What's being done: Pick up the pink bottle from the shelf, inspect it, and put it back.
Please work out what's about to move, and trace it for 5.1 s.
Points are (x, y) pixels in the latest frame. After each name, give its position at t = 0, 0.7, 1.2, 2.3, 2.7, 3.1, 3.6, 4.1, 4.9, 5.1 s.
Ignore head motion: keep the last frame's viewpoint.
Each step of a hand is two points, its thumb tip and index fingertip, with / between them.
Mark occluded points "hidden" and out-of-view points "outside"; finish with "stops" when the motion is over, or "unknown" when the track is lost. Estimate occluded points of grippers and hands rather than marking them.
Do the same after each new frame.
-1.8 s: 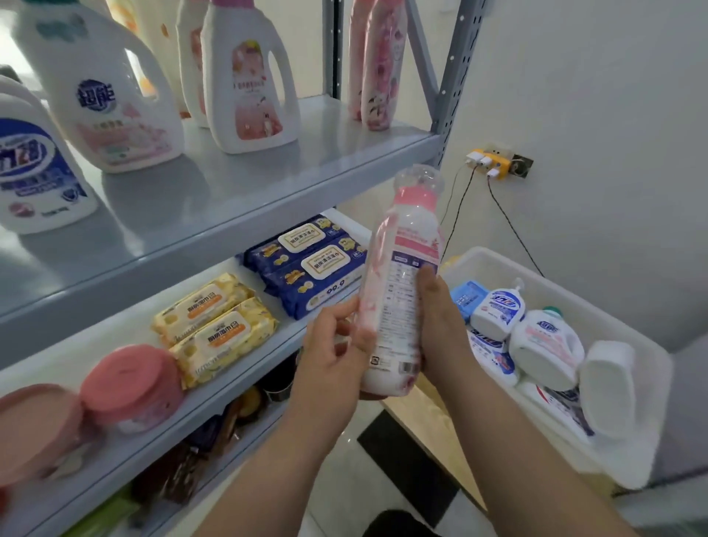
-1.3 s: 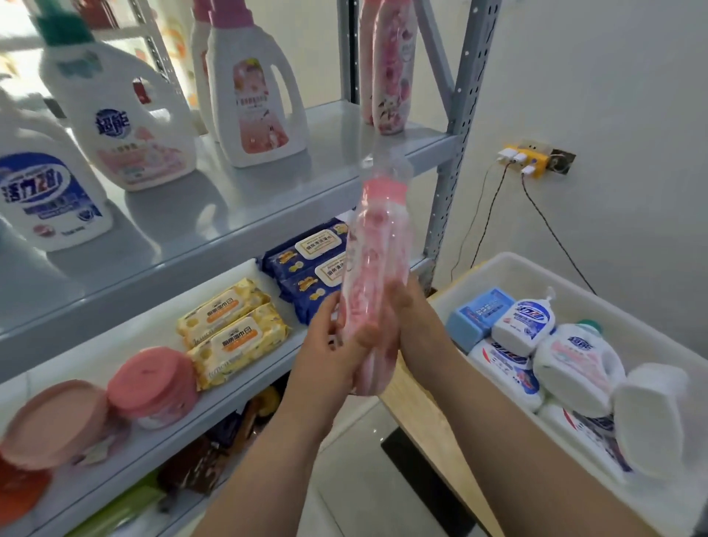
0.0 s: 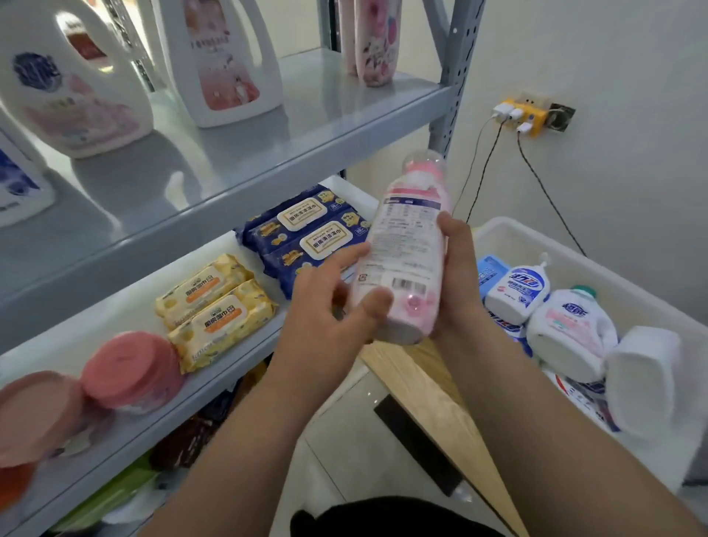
pink floral bottle: (406, 252) (312, 210) (292, 194) outside outside outside outside (425, 58) stops
pink floral bottle: (377, 35) (377, 35) (377, 35) outside outside outside (354, 14) (372, 145) (375, 323) (412, 351)
left hand: (388, 284)/(370, 242) (272, 268)/(280, 230) (228, 279)/(285, 216) (363, 30)/outside outside (376, 6)/outside (371, 36)/(336, 14) (325, 88)/(360, 116) (359, 359)/(354, 319) (391, 344)/(423, 358)
right hand: (428, 215)/(388, 223) (340, 189)/(314, 187) (275, 178)/(276, 177) (393, 13)/outside (396, 24)/outside (395, 19)/outside (401, 48)/(428, 11) (399, 108)/(354, 138) (364, 305)/(367, 295) (452, 304)/(400, 313)

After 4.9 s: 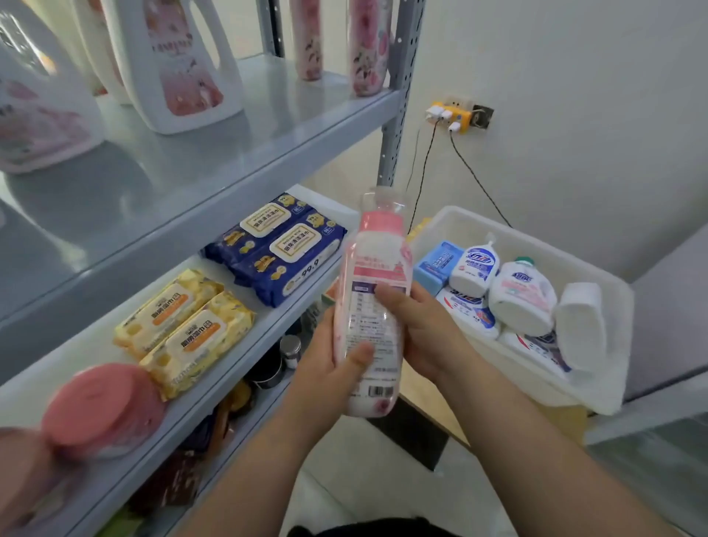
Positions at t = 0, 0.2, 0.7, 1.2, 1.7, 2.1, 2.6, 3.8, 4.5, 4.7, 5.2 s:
pink floral bottle: (373, 308) (429, 328) (521, 334) (546, 328) (576, 326) (534, 303) (501, 317) outside (364, 4) outside outside
pink floral bottle: (306, 33) (306, 33) (306, 33) (306, 33) (306, 33) (306, 33) (306, 33) (306, 33) outside (294, 1) (259, 27)
left hand: (373, 339)/(358, 305) (401, 320)/(428, 329) (488, 344)/(521, 374) (536, 354)/(486, 352) (571, 364)/(564, 333) (496, 315)/(497, 318) (496, 335)/(504, 334) outside (312, 1)/outside (308, 22)/outside (290, 48)/outside
right hand: (371, 289)/(366, 281) (444, 278)/(401, 292) (515, 289)/(478, 290) (520, 298)/(496, 291) (528, 299)/(509, 308) (522, 299)/(497, 280) (507, 303)/(501, 265) outside (351, 12)/outside (351, 2)/outside outside

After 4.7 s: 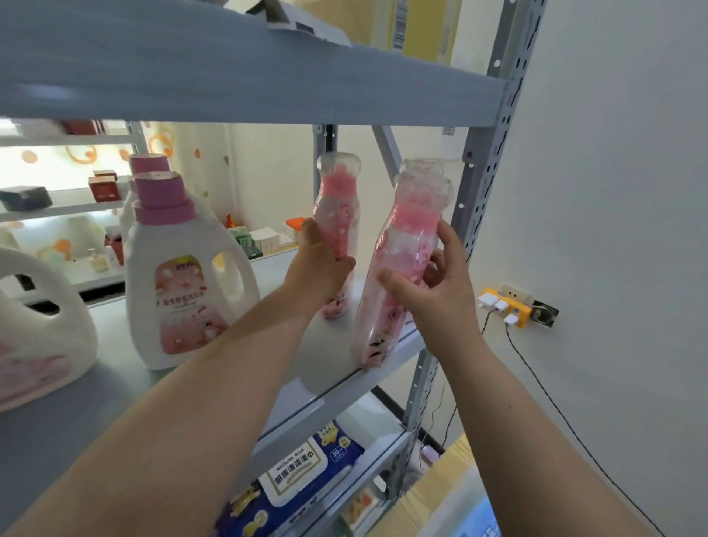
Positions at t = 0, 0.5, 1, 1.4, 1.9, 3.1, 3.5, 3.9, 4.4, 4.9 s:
pink floral bottle: (398, 272) (358, 267) (343, 253) (345, 252) (351, 230) (351, 245) stops
pink floral bottle: (336, 235) (282, 290) (264, 289) (256, 289) (252, 285) outside outside outside outside outside
left hand: (344, 261)/(317, 230) (303, 319)/(251, 266) (292, 316)/(243, 261) (292, 320)/(246, 261) (289, 317)/(247, 264) outside/(375, 528) outside outside outside outside
right hand: (382, 279)/(423, 219) (343, 270)/(377, 215) (315, 258)/(366, 190) (334, 273)/(330, 204) (350, 237)/(338, 194) outside unknown

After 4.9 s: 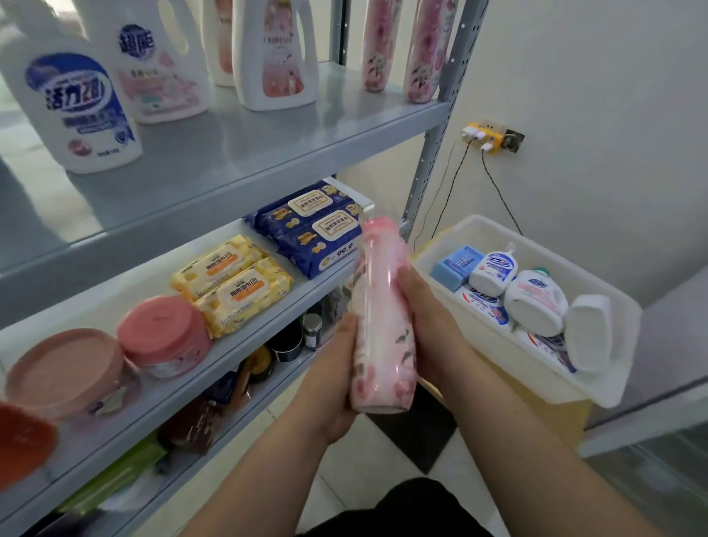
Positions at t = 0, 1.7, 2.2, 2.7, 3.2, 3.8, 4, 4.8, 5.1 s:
pink floral bottle: (383, 312) (366, 316) (372, 313) (330, 306) (386, 225) (407, 58) (402, 23) (346, 13) (345, 11)
left hand: (360, 309)/(388, 313) (336, 320)/(373, 333) (365, 333)/(355, 333) (342, 313)/(378, 325) (407, 259)/(365, 244) (420, 102)/(401, 81) (418, 60)/(395, 45) (362, 52)/(330, 37) (360, 45)/(327, 30)
right hand: (392, 268)/(382, 271) (396, 268)/(363, 280) (367, 277)/(374, 279) (381, 270)/(365, 261) (409, 199)/(378, 220) (429, 40)/(411, 41) (423, 3)/(406, 10) (421, 60)/(453, 25) (419, 67)/(447, 35)

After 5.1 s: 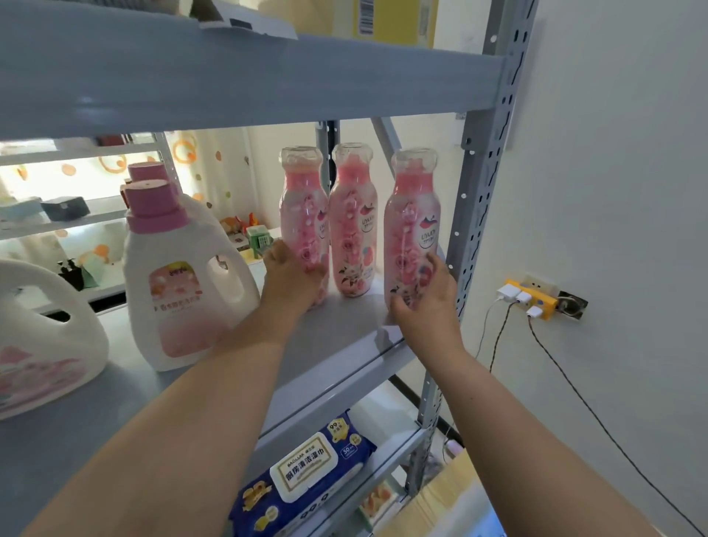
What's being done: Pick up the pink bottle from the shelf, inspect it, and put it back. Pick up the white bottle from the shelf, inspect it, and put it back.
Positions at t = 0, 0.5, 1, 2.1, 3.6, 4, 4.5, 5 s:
pink floral bottle: (412, 230) (408, 232) (393, 228) hidden hidden hidden hidden hidden
pink floral bottle: (304, 227) (311, 214) (315, 212) hidden hidden hidden hidden hidden
left hand: (323, 261)/(286, 245) (336, 256)/(300, 240) (327, 274)/(306, 255) unknown
right hand: (395, 292)/(432, 251) (393, 290)/(423, 252) (379, 296)/(408, 253) unknown

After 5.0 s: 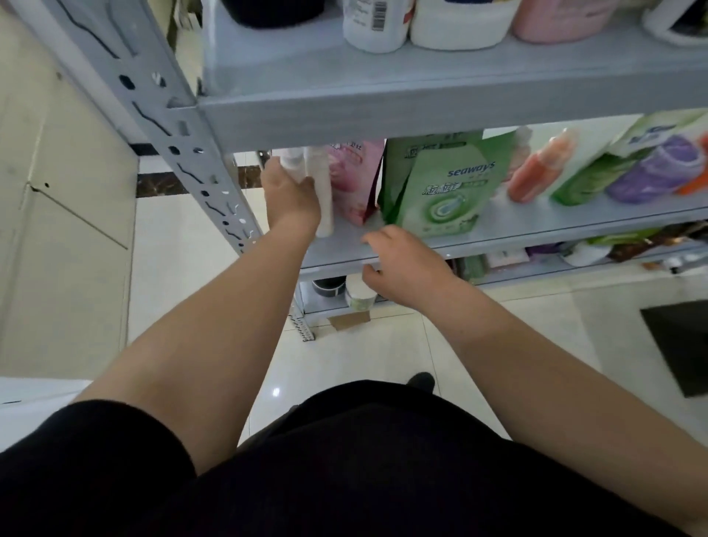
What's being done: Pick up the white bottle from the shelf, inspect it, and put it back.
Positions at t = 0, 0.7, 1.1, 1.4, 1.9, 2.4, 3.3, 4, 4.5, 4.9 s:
white long-necked bottle: (317, 190) (353, 310) (424, 338) (408, 348) (356, 358) (318, 347) (334, 297) (378, 248) (372, 233) (310, 206)
white long-necked bottle: (316, 186) (316, 186) (316, 186) (316, 186) (316, 186) (316, 186) (316, 186) (323, 194) (316, 273) (288, 323)
left hand: (302, 178)/(287, 164) (320, 242)/(330, 251) (441, 312)/(440, 293) (399, 321)/(415, 322) (325, 354)/(360, 334) (285, 348)/(293, 331) (306, 293)/(312, 274) (339, 163)/(314, 150) (324, 243)/(305, 236) (291, 280)/(269, 281)
right hand: (368, 265)/(368, 242) (388, 360)/(374, 293) (461, 373)/(442, 321) (425, 454)/(430, 326) (382, 377)/(359, 341) (320, 375)/(309, 354) (330, 322)/(340, 287) (376, 266)/(384, 234) (368, 248)/(380, 219) (310, 221)/(318, 200)

